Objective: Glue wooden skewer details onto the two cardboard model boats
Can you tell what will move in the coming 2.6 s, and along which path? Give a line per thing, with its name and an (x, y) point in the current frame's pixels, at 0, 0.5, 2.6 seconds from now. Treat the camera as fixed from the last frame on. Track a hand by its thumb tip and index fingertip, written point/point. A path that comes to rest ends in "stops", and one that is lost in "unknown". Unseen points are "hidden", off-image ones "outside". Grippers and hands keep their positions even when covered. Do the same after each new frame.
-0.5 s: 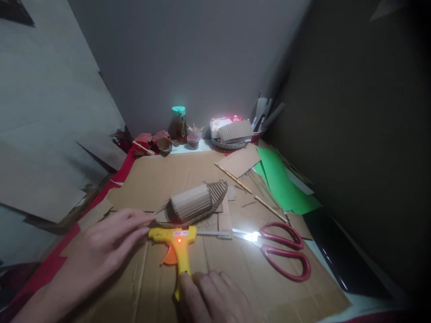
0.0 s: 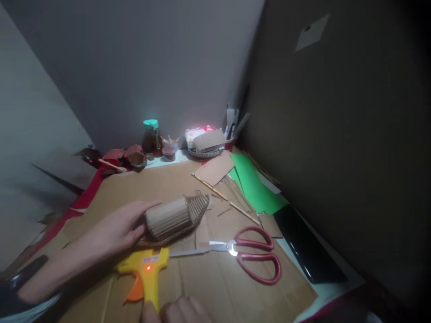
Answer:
corrugated cardboard boat with arched canopy: (171, 221) (170, 220) (167, 203)
short pale wooden stick: (245, 214) (245, 214) (220, 229)
left hand: (148, 223)/(164, 206) (155, 215)/(165, 210) (126, 241)/(142, 228)

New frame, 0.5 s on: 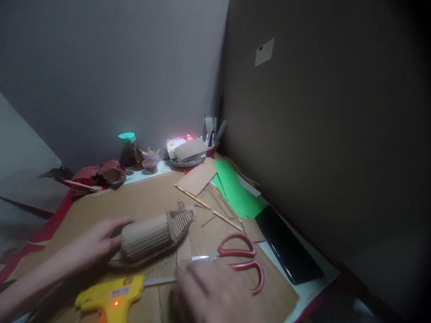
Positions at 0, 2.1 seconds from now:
corrugated cardboard boat with arched canopy: (150, 240) (139, 224)
short pale wooden stick: (228, 221) (193, 246)
left hand: (130, 237)/(143, 230) (83, 278)/(109, 257)

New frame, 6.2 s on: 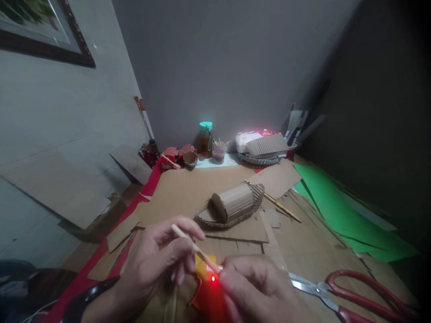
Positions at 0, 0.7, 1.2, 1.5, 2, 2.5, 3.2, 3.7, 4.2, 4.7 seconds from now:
short pale wooden stick: (196, 249) (192, 249) (196, 259) (190, 267) (195, 260) (193, 255) (196, 260) (198, 266) (199, 268) (203, 274)
left hand: (191, 233)/(196, 245) (201, 250)/(205, 267) (212, 265)/(215, 277) (208, 264)/(215, 275) (205, 260)/(203, 260) (204, 256)/(202, 259) (206, 261)/(205, 264) (207, 269)/(205, 271) (209, 272)/(206, 272) (215, 281)/(208, 277)

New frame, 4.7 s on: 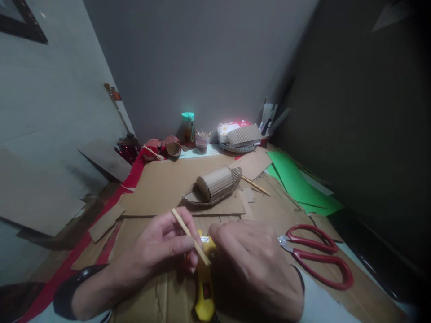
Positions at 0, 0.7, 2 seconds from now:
short pale wooden stick: (191, 236) (192, 245) (188, 241)
left hand: (201, 237)/(195, 239) (200, 249)/(195, 241) (195, 241)/(189, 240)
right hand: (214, 249)/(224, 269) (238, 263)/(247, 288) (228, 272)/(221, 273)

